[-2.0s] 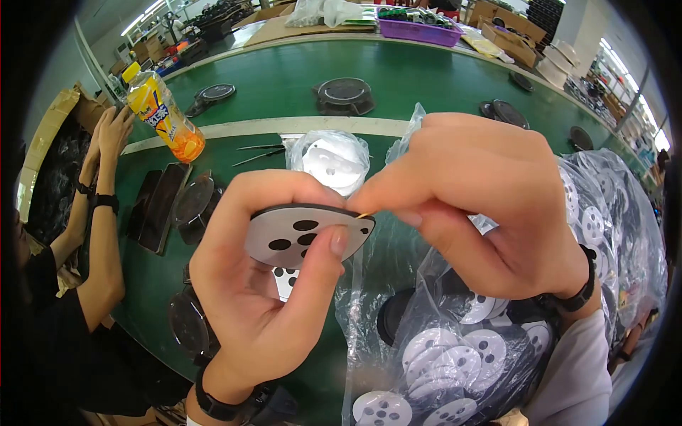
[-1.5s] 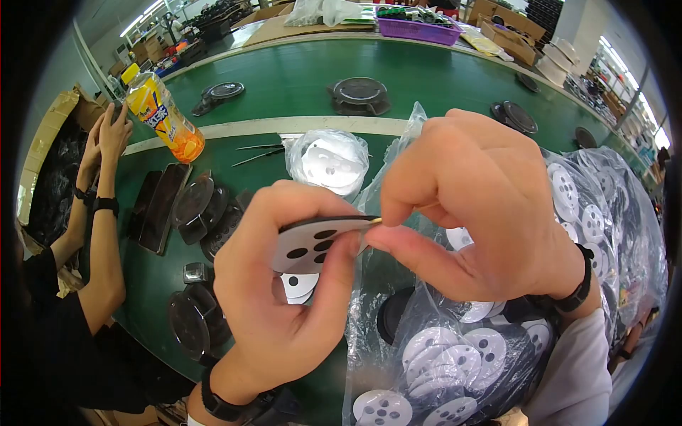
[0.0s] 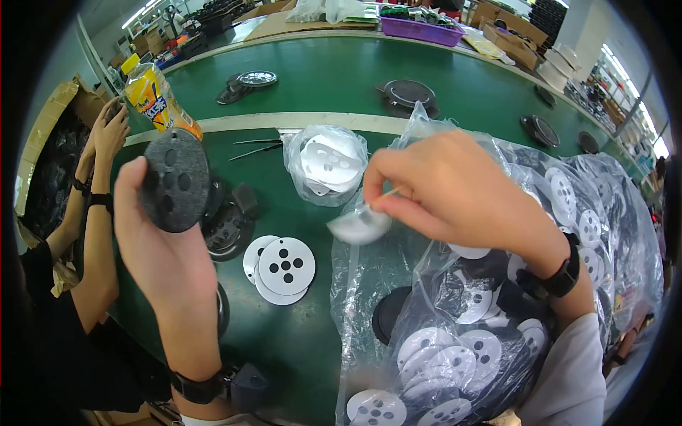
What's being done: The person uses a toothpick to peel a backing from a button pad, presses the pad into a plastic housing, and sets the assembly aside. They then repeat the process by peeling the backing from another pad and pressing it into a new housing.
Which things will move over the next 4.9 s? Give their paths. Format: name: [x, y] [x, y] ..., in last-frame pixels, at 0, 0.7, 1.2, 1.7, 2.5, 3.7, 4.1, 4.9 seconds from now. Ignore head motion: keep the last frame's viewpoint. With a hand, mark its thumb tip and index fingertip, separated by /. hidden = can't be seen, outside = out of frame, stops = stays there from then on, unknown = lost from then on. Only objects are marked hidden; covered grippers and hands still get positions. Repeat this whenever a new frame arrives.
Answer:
wooden toothpick: [390, 193] [326, 160] [459, 152] [427, 195] hidden hidden hidden hidden
round black button pad: [175, 180] [216, 187] [307, 197] [316, 206] [347, 218] [366, 197] [368, 199] [355, 166]
white perforated paper backing: [359, 225] [314, 169] hidden hidden hidden hidden hidden hidden
smoky round plastic housing: [191, 199] [191, 199] [191, 199] [191, 199] [191, 199] [234, 183] [256, 162] [299, 190]
left hand: [132, 171]/[146, 152] [170, 167]/[175, 169] [244, 178]/[262, 178] [250, 168]/[279, 162] [304, 190]/[280, 156] [243, 187]/[210, 114] [259, 164]/[224, 122] [259, 194]/[268, 155]
right hand: [387, 205]/[399, 196] [322, 156]/[342, 136] [409, 113]/[372, 171] [359, 285]/[340, 163] [372, 204]/[338, 192] [387, 150]/[329, 164] [399, 168]/[339, 175] [376, 215]/[353, 155]

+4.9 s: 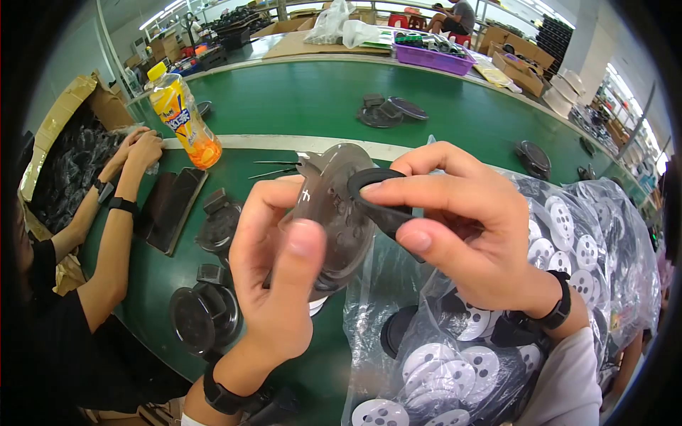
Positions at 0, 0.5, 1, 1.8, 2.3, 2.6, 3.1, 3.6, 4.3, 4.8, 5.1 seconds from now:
wooden toothpick: hidden hidden hidden [477, 269] [472, 271] [480, 233] hidden hidden hidden hidden [400, 218]
round black button pad: [386, 202] [385, 215] [384, 215] [376, 234] [378, 233] [378, 222] [360, 212] [365, 235] [437, 93] stops
smoky round plastic housing: [336, 218] [345, 235] [346, 230] [360, 229] [364, 226] [371, 216] [359, 204] [364, 232] [437, 95] stops
round black button pad: [312, 288] [312, 288] [312, 288] [312, 288] [312, 288] [312, 288] [312, 288] [312, 288] [304, 281] [325, 239] [333, 243]
white perforated paper backing: [312, 288] [312, 288] [312, 288] [312, 288] [312, 288] [312, 288] [312, 288] [312, 288] [304, 281] [325, 240] [333, 244]
left hand: [305, 220]/[308, 186] [260, 218]/[335, 212] [265, 236]/[337, 220] [302, 242]/[335, 218] [355, 230]/[346, 200] [358, 226]/[344, 187] [347, 225]/[335, 185] [368, 248]/[355, 195] [293, 295]/[288, 259] [318, 253]/[313, 217] [338, 247]/[328, 197]
right hand: [402, 242]/[382, 192] [394, 242]/[380, 202] [383, 261]/[369, 208] [407, 226]/[379, 209] [415, 222]/[384, 208] [409, 208]/[385, 194] [406, 208]/[431, 120] [401, 227]/[398, 205] [497, 96]/[489, 95] [443, 206]/[440, 199] [424, 218]/[413, 208]

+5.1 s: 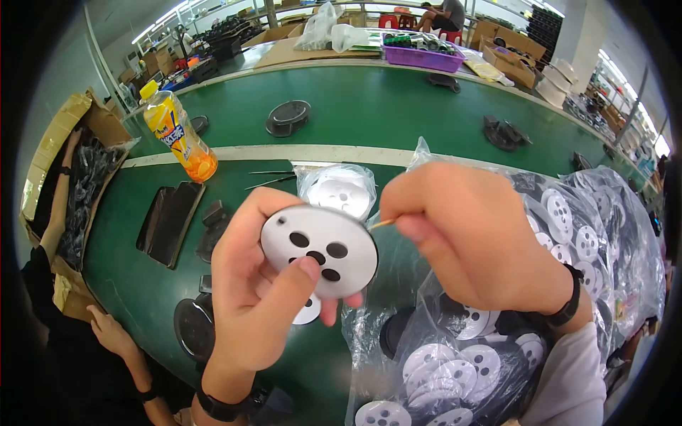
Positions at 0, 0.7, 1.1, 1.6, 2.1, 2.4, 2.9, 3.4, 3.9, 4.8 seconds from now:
wooden toothpick: [382, 224] [369, 225] [367, 258] [378, 238] [382, 234] [378, 236] [392, 244] hidden hidden [367, 189]
round black button pad: [319, 251] [319, 244] [342, 258] [324, 251] [328, 249] [328, 249] [341, 255] [355, 249] [337, 253] [252, 226]
white perforated paper backing: [319, 252] [318, 247] [342, 261] [323, 253] [326, 252] [326, 252] [339, 258] [350, 263] [333, 295] [336, 197]
left hand: [319, 256]/[310, 207] [330, 248]/[301, 210] [358, 269]/[342, 237] [333, 262]/[304, 219] [338, 261]/[307, 212] [336, 261]/[310, 214] [345, 269]/[339, 231] [323, 264]/[344, 208] [304, 242]/[327, 236] [225, 200]/[230, 193]
right hand: [406, 223]/[394, 214] [418, 225]/[387, 210] [390, 246]/[369, 210] [411, 240]/[388, 225] [418, 238]/[395, 223] [420, 235]/[394, 225] [405, 244]/[408, 216] [387, 252]/[389, 235] [389, 303]/[372, 296] [358, 198]/[374, 184]

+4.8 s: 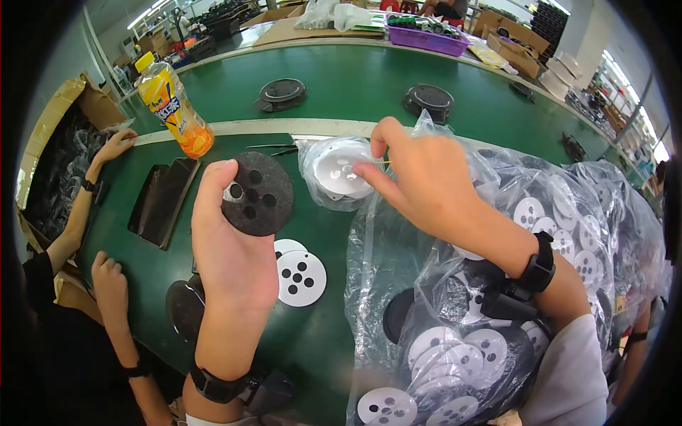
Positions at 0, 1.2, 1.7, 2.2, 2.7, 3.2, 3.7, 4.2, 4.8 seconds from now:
wooden toothpick: [377, 162] [401, 163] [439, 145] [420, 188] hidden hidden hidden hidden hidden
round black button pad: [256, 194] [324, 205] [362, 188] [367, 214] [371, 196] [409, 129] [406, 138] [412, 135] [405, 161]
smoky round plastic housing: [207, 214] [207, 214] [207, 214] [207, 214] [207, 214] [207, 214] [222, 198] [229, 179] [289, 167]
left hand: [224, 167]/[230, 161] [301, 178]/[315, 168] [297, 176]/[306, 158] [316, 176]/[325, 161] [245, 151]/[264, 127] [311, 272]/[310, 233] [234, 219]/[223, 186] [213, 153]/[219, 132] [226, 140]/[278, 114]
right hand: [368, 170]/[385, 157] [372, 183]/[355, 185] [398, 166]/[393, 168] [414, 245]/[382, 223] [390, 189]/[348, 175] [428, 109]/[395, 110] [427, 115]/[397, 120] [435, 111]/[393, 107] [440, 140]/[371, 125]

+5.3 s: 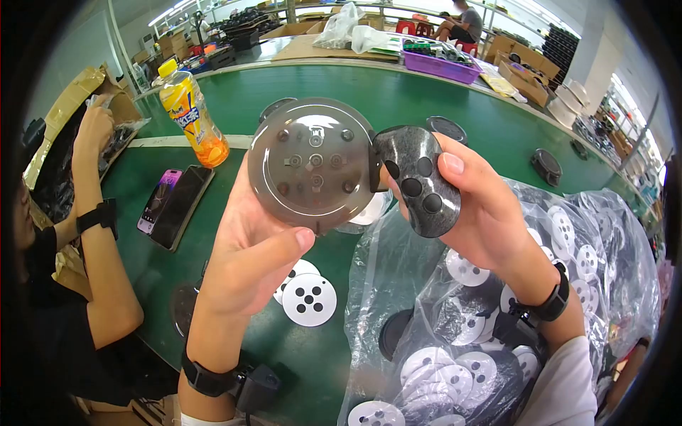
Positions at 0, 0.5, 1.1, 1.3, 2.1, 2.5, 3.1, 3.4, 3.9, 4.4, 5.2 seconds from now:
wooden toothpick: hidden hidden hidden hidden hidden [416, 307] [435, 275] [433, 276] [449, 223] [461, 171] [473, 192]
round black button pad: [418, 180] [412, 205] [385, 263] [365, 283] [359, 268] [348, 266] [356, 274] [354, 273] [347, 271] [371, 213] [362, 214]
smoky round plastic housing: [314, 164] [305, 218] [307, 262] [318, 294] [333, 288] [329, 283] [327, 279] [330, 278] [336, 273] [369, 207] [362, 204]
left hand: [312, 226]/[290, 126] [264, 167]/[288, 142] [284, 189]/[334, 197] [307, 208]/[357, 223] [298, 199]/[363, 219] [289, 192]/[353, 221] [291, 194]/[357, 232] [287, 195]/[356, 231] [302, 219]/[355, 199] [347, 221]/[329, 137] [381, 262]/[355, 192]
right hand: [447, 156]/[386, 143] [441, 181]/[378, 163] [422, 256]/[360, 235] [391, 295]/[351, 270] [383, 276]/[350, 254] [392, 289]/[344, 260] [386, 273]/[336, 265] [387, 270]/[333, 256] [381, 290]/[346, 253] [422, 178]/[396, 167] [400, 239]/[397, 156]

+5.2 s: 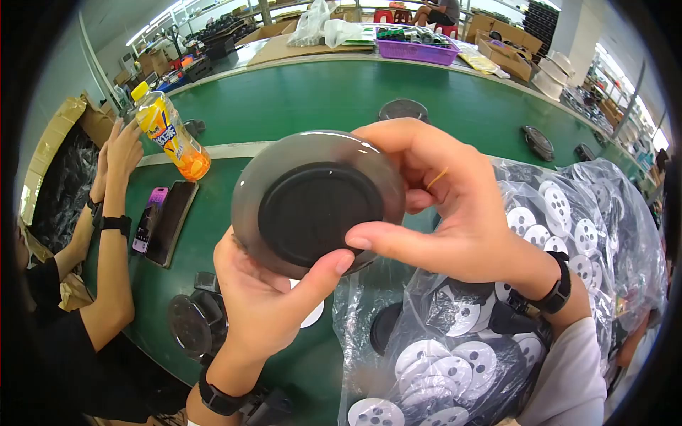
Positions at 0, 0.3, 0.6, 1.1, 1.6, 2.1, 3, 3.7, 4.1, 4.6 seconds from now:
wooden toothpick: [437, 178] [430, 173] [432, 160] [398, 186] [366, 210] [339, 230] [351, 222] [366, 238] hidden hidden
round black button pad: [321, 214] [320, 217] [343, 221] [370, 92] stops
smoky round plastic housing: [318, 204] [320, 209] [342, 221] [370, 94] stops
round black button pad: [310, 309] [310, 309] [310, 309] [310, 309] [298, 301] [285, 234] [296, 252] [314, 253] [336, 245] [258, 207]
white perforated paper backing: [310, 309] [310, 309] [310, 309] [310, 309] [298, 301] [285, 234] [296, 254] [312, 258] [333, 256] [318, 215]
left hand: [345, 262]/[310, 193] [331, 243]/[315, 192] [305, 221]/[319, 198] [241, 191]/[250, 182] [291, 294]/[270, 266] [302, 226]/[290, 216] [315, 257]/[282, 229] [328, 255]/[313, 235] [276, 223]/[328, 223] [223, 190]/[232, 196]
right hand: [363, 236]/[349, 149] [358, 235]/[356, 173] [388, 174]/[392, 191] [450, 79]/[439, 87] [382, 269]/[380, 278] [362, 231]/[351, 232] [372, 217]/[361, 212] [363, 249]/[362, 217] [382, 251]/[363, 222] [368, 227]/[366, 217]

